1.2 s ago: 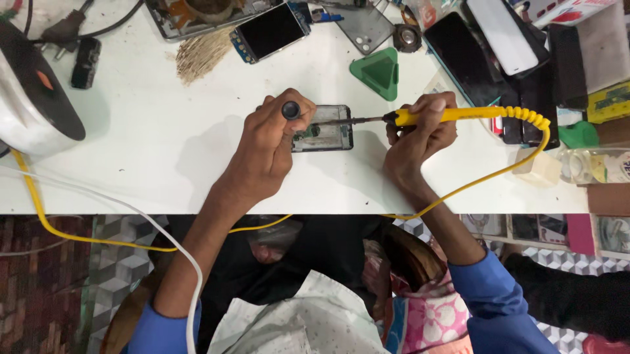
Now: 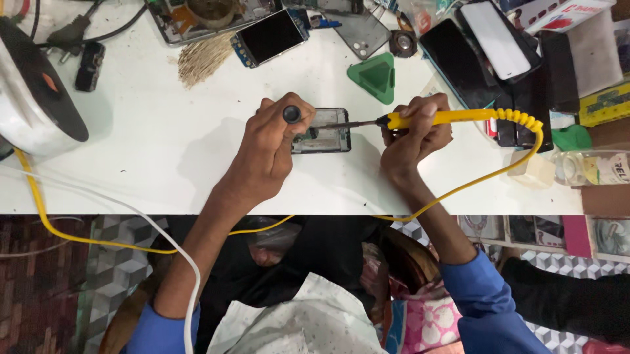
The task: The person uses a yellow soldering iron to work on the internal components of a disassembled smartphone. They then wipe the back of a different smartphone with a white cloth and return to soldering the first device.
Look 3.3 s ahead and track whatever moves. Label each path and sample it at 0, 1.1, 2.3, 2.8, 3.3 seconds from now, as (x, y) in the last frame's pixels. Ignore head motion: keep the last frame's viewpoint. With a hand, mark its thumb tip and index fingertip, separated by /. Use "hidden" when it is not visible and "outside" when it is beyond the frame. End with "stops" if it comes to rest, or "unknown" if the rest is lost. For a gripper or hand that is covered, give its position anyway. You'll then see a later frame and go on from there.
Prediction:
yellow soldering iron: (425, 118) (429, 114) (417, 99) (405, 79) (390, 74)
small black-capped screwdriver: (291, 114) (291, 110) (309, 113) (262, 127) hidden
left hand: (290, 124)/(296, 124) (296, 120)/(298, 124) (314, 120)/(321, 128) (238, 139)/(268, 112) (344, 111)/(352, 59)
right hand: (435, 107)/(414, 114) (436, 103)/(413, 110) (396, 86)/(386, 103) (377, 78)/(381, 107) (365, 75)/(370, 90)

